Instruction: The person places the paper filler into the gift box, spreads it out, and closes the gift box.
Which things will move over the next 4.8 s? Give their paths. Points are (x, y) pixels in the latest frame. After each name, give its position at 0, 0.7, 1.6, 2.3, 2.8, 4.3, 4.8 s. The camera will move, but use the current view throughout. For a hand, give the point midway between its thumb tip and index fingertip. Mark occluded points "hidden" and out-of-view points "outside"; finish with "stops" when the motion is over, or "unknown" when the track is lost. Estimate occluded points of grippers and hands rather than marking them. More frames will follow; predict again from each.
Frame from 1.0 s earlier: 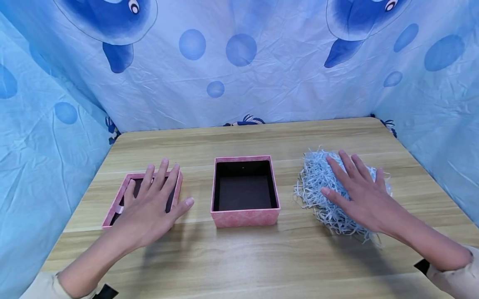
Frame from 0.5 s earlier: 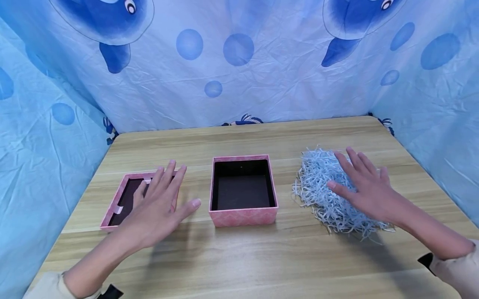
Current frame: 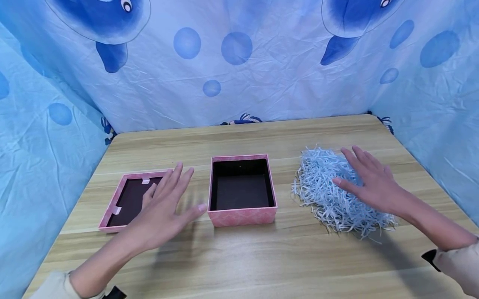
light blue shredded paper filler: (338, 193) (338, 193) (338, 193) (338, 193) (338, 193) (337, 185) (340, 174)
left hand: (193, 186) (204, 192) (211, 198) (212, 198) unknown
right hand: (338, 164) (346, 161) (357, 164) (353, 165) (338, 176) (342, 174) (344, 161)

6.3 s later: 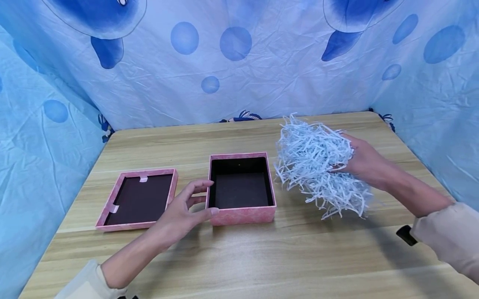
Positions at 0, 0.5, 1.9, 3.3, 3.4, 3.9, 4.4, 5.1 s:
light blue shredded paper filler: (320, 167) (299, 169) (253, 179) (248, 182) (248, 182) stops
right hand: (323, 152) (302, 153) (247, 167) (223, 178) (219, 178) (210, 181) (209, 188) (209, 188)

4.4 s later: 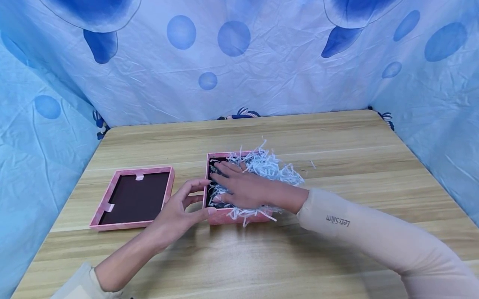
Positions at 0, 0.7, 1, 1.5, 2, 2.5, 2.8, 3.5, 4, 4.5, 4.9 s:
right hand: (207, 187) (206, 187) (206, 179) (213, 170) (239, 159) (266, 150) (284, 147) (300, 160) (300, 169) (300, 169) (303, 166)

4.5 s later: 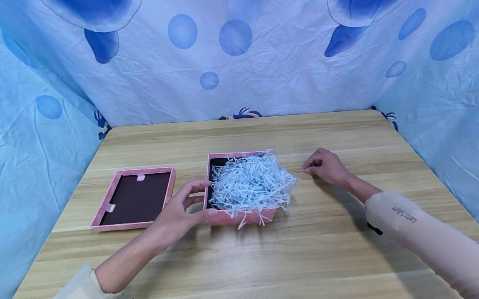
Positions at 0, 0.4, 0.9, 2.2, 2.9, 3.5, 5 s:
single light blue paper strand: (313, 167) (310, 168) (319, 162) (245, 156) hidden hidden hidden
right hand: (302, 170) (305, 167) (308, 152) (243, 151) (224, 172) (218, 186) (209, 188)

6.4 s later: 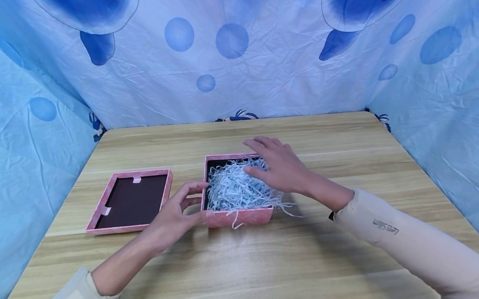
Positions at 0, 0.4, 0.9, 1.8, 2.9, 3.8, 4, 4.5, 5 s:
right hand: (239, 156) (253, 152) (263, 152) (269, 156) (260, 155) (208, 194) (206, 193) (211, 198) (208, 195)

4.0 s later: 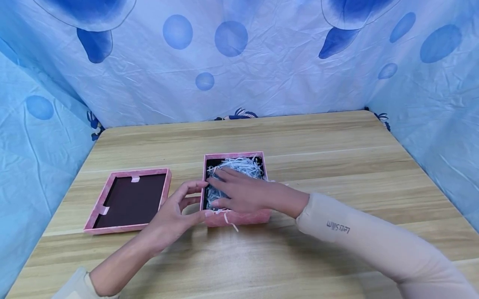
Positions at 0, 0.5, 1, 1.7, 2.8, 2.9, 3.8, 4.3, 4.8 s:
right hand: (205, 193) (210, 198) (207, 194) (204, 181) (242, 160) (246, 162) (274, 181) (273, 196) (273, 199)

